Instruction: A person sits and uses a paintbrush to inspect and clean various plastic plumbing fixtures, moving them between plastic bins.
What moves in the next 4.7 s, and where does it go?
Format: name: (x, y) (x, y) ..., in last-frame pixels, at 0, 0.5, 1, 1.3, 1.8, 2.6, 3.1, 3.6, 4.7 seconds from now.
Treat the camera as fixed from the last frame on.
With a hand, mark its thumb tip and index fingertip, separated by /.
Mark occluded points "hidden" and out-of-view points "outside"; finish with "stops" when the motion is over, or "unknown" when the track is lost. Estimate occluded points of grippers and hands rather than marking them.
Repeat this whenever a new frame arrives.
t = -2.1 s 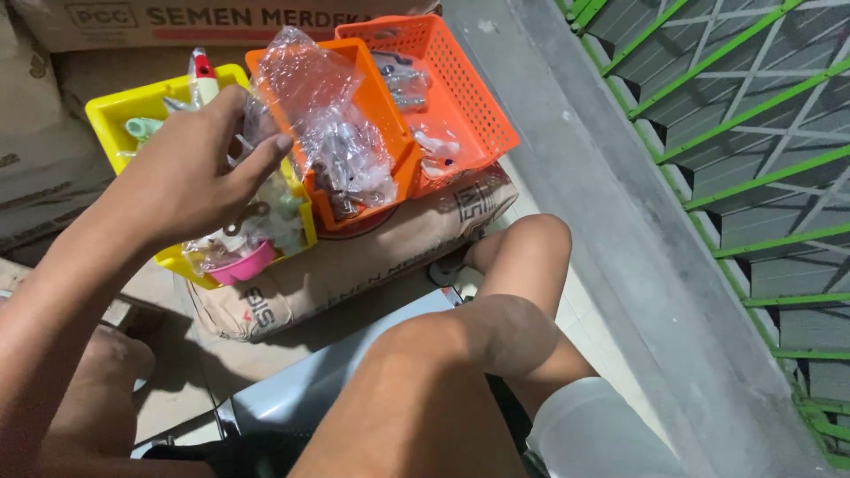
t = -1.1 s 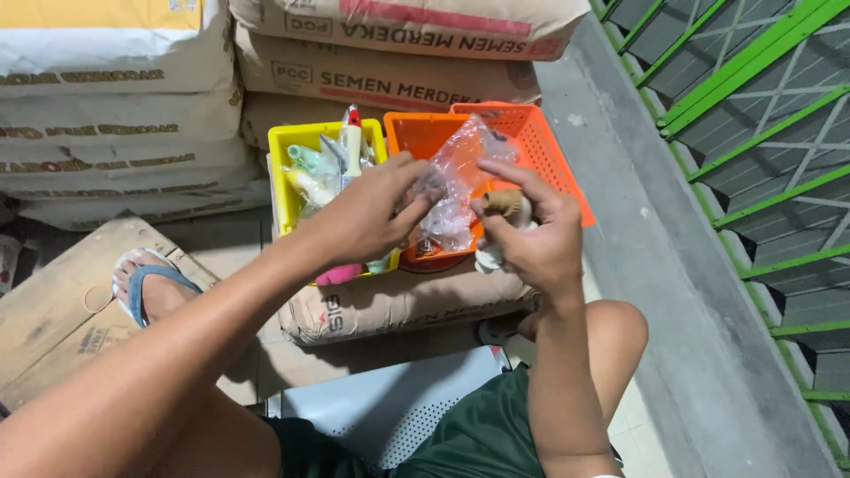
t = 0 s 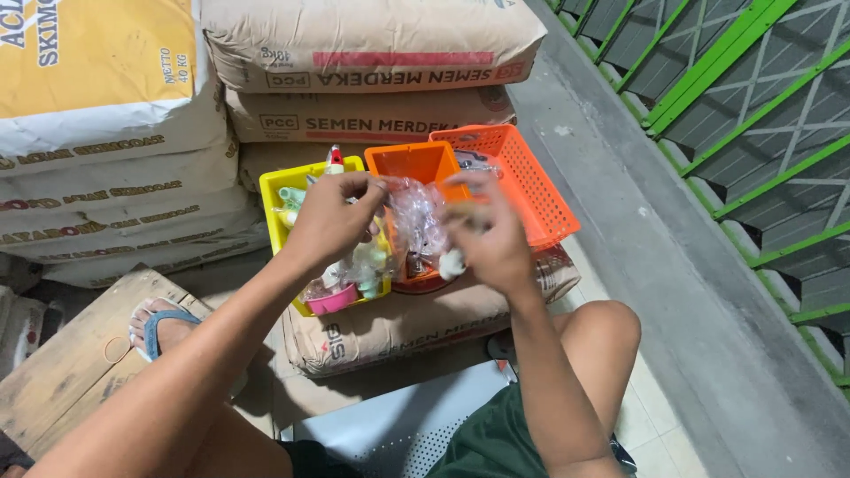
white plastic tap with brown nozzle: (462, 236) (482, 205) (468, 239) (452, 252) (454, 257) (447, 196) (433, 233) (428, 222) (440, 235)
clear plastic bag: (412, 215) (417, 227) (422, 224) (417, 217) (421, 215) (422, 230) (412, 223) (414, 227) (422, 228)
left hand: (385, 185)/(389, 210) (405, 208)/(397, 226) (408, 217)/(401, 219) (406, 210)/(396, 221) (415, 232)/(411, 229) (401, 217)/(409, 207) (400, 209)/(405, 214) (396, 202)/(400, 201) (413, 217)/(417, 212)
right hand: (446, 231)/(441, 188) (488, 200)/(503, 166) (486, 216)/(462, 177) (447, 231)/(464, 207) (427, 258)/(460, 198) (450, 224)/(464, 168) (419, 246)/(418, 205) (415, 233)/(418, 200) (423, 237)/(421, 218)

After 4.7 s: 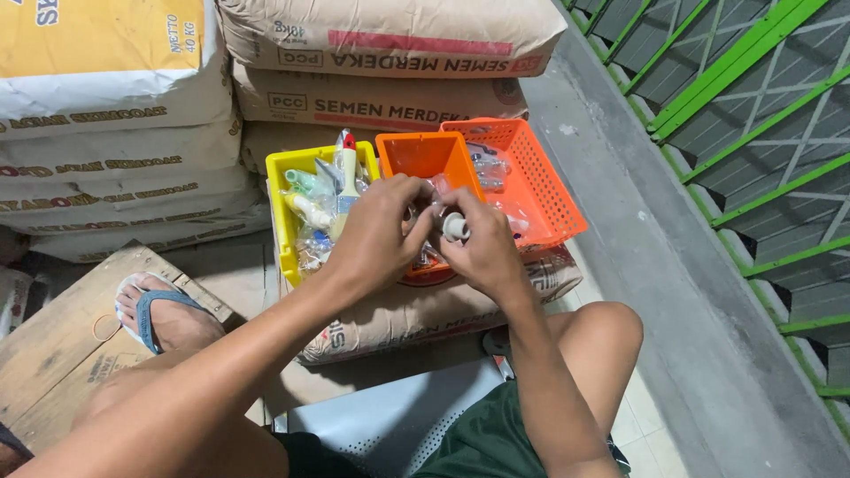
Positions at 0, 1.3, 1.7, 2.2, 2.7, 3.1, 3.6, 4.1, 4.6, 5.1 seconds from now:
white plastic tap with brown nozzle: (453, 227) (442, 202) (441, 217) (444, 214) (454, 216) (460, 229) (468, 245) (449, 249) (431, 268) (426, 272)
clear plastic bag: (436, 219) (435, 226) (439, 224) (442, 221) (450, 224) (460, 236) (470, 249) (454, 228) (453, 229) (456, 242)
left hand: (429, 207)/(432, 202) (421, 201)/(410, 209) (418, 212)/(411, 222) (424, 215)/(425, 233) (429, 215)/(432, 230) (432, 213)/(438, 232) (439, 217)/(438, 251) (442, 213)/(446, 235) (462, 227)/(462, 215) (447, 221)/(464, 222)
right hand: (436, 228)/(435, 208) (440, 218)/(445, 173) (454, 199)/(458, 169) (461, 197)/(465, 170) (475, 194)/(474, 169) (481, 204)/(475, 181) (499, 211)/(487, 180) (494, 212)/(485, 181) (526, 200)/(530, 166) (477, 230)/(447, 219)

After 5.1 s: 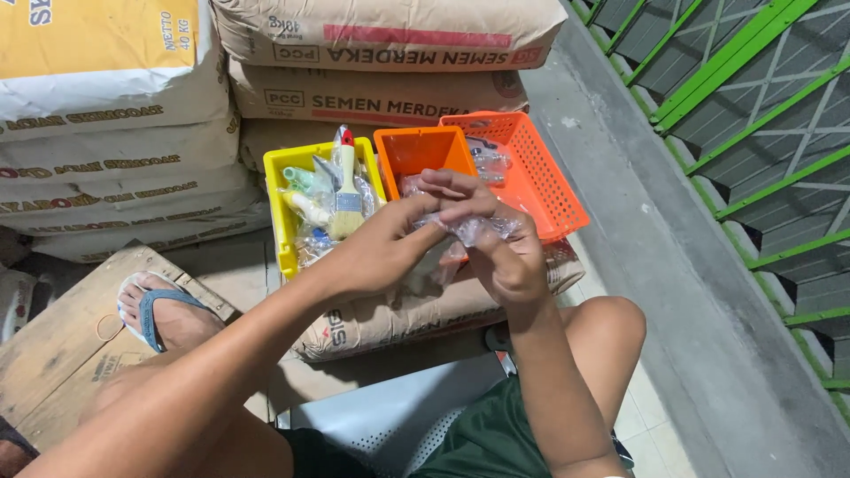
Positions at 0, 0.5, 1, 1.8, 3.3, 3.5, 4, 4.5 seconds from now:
white plastic tap with brown nozzle: (425, 270) hidden hidden hidden hidden hidden (438, 236) (521, 186)
clear plastic bag: (454, 239) (457, 220) (445, 211) (428, 223) (414, 219) (415, 223) (444, 229) (524, 187)
left hand: (446, 218)/(462, 218) (464, 234)/(461, 200) (451, 225)/(440, 200) (441, 236)/(429, 195) (443, 218)/(430, 177) (444, 218)/(436, 180) (418, 164)/(406, 165) (392, 162)/(361, 125)
right hand: (475, 226)/(445, 216) (485, 198)/(474, 207) (462, 203)/(456, 202) (448, 212)/(444, 202) (439, 222)/(438, 215) (443, 225)/(439, 222) (474, 214)/(472, 209) (552, 177)/(549, 179)

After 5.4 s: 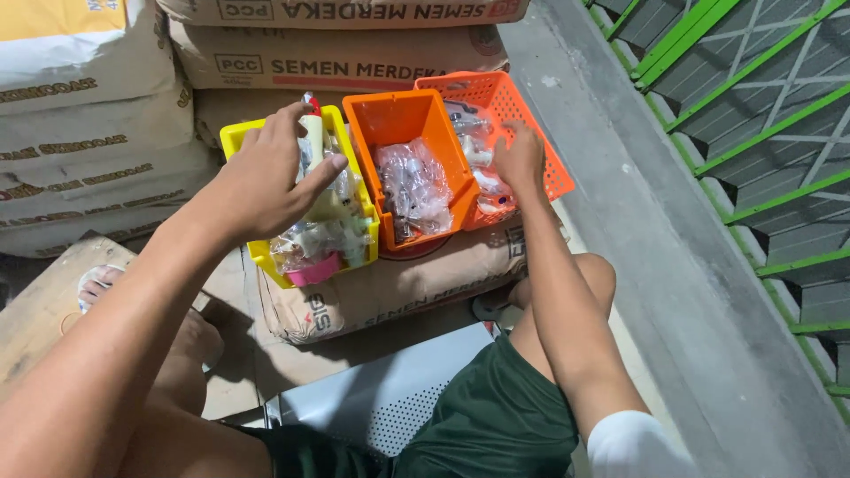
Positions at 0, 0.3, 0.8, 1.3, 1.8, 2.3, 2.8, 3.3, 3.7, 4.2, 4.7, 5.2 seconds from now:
pale blue plastic tap: hidden hidden hidden (410, 180) (441, 158) (430, 162) (428, 158) (433, 144) (438, 180) (448, 131) (475, 143) (426, 133)
crinkled clear plastic wrapper: (414, 179) (414, 179) (398, 176) (402, 176) (420, 145) (407, 144) (398, 144) (401, 149) (419, 210) (417, 149) (441, 152) (413, 156)
left hand: (343, 159)/(306, 110) (357, 189)/(344, 157) (368, 190)/(349, 164) (370, 192)/(365, 168) (372, 184)/(377, 121) (391, 147)/(386, 147) (398, 145)/(377, 133) (379, 150)/(365, 139) (427, 210)/(420, 189) (399, 131)/(404, 156) (404, 143)/(407, 177) (379, 148)/(380, 173)
right hand: (501, 143)/(502, 127) (416, 192)/(407, 170) (406, 197)/(421, 152) (412, 199)/(417, 160) (460, 151)/(458, 132) (461, 151)/(437, 137) (439, 169)/(432, 142) (456, 152)/(463, 137) (443, 171)/(443, 165) (459, 115)/(460, 107) (509, 104)/(498, 123) (423, 151)/(434, 148)

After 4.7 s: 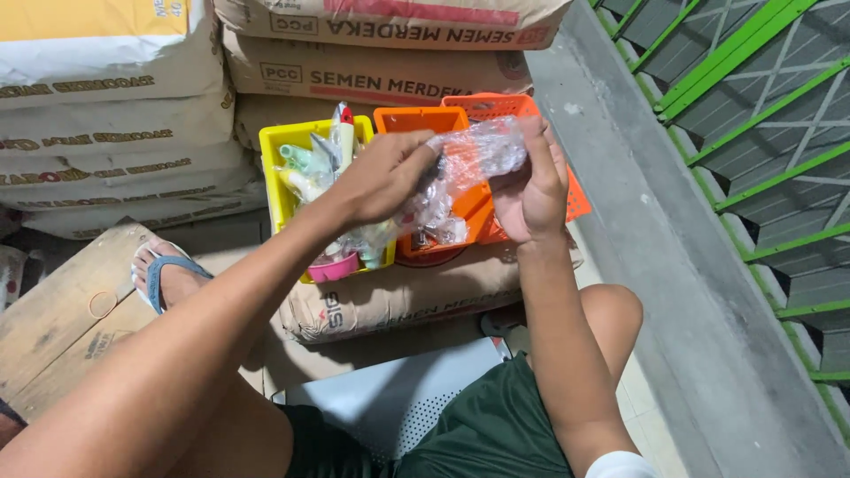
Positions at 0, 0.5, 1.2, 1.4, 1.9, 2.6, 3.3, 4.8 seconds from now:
pale blue plastic tap: (497, 154) (451, 141) (442, 183) (445, 181) (445, 197) (436, 199) (467, 171) (482, 150)
crinkled clear plastic wrapper: (465, 157) (437, 158) (427, 183) (431, 183) (439, 198) (427, 193) (438, 172) (387, 101)
left hand: (430, 149)/(429, 182) (407, 152)/(405, 176) (423, 164)/(416, 141) (433, 163)/(418, 135) (439, 151)/(417, 133) (441, 159)/(411, 142) (440, 157)/(407, 98) (305, 54)/(330, 89)
right hand: (532, 119)/(520, 137) (447, 158)/(458, 156) (419, 191)/(428, 200) (425, 179)/(428, 193) (422, 194)/(441, 204) (415, 206)/(430, 211) (452, 178)/(445, 172) (512, 164)/(498, 161)

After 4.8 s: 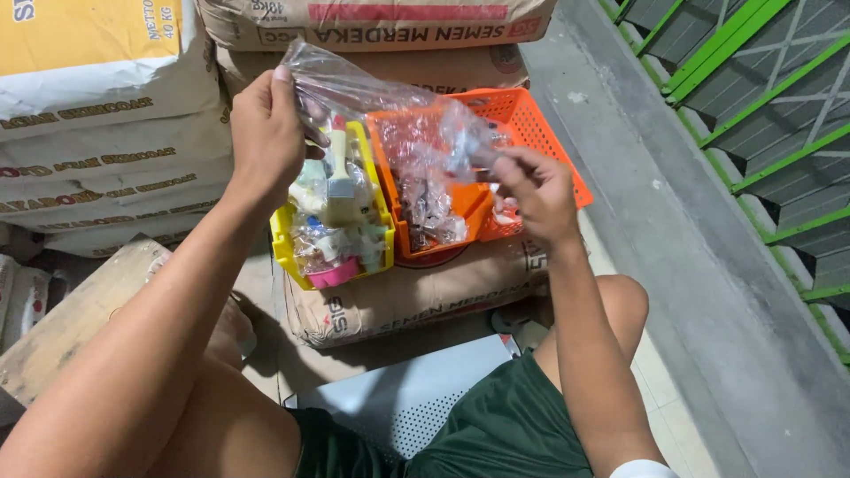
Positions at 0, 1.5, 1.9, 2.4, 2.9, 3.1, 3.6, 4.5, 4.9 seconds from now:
pale blue plastic tap: (469, 149) hidden (447, 432) (482, 185) (451, 223) (443, 231) (432, 223) (445, 220) (435, 224)
crinkled clear plastic wrapper: (375, 106) (421, 172) stops
paintbrush with red-tipped handle: (339, 166) (339, 166) (343, 154) (341, 135) (380, 109) (402, 151) (392, 157) (401, 155) (366, 128)
left hand: (283, 66)/(312, 100) (319, 186)/(305, 180) (356, 168)/(316, 159) (351, 148)/(346, 138) (374, 127)/(381, 121) (399, 159)/(402, 150) (391, 171)/(395, 154) (402, 170)/(400, 162) (382, 149)/(382, 152)
right hand: (499, 161)/(486, 159) (567, 381)/(549, 349) (549, 433)/(520, 423) (498, 162)/(482, 163) (469, 215)/(466, 207) (452, 226)/(446, 212) (453, 213)/(447, 204) (463, 213)/(463, 209) (459, 219)/(459, 210)

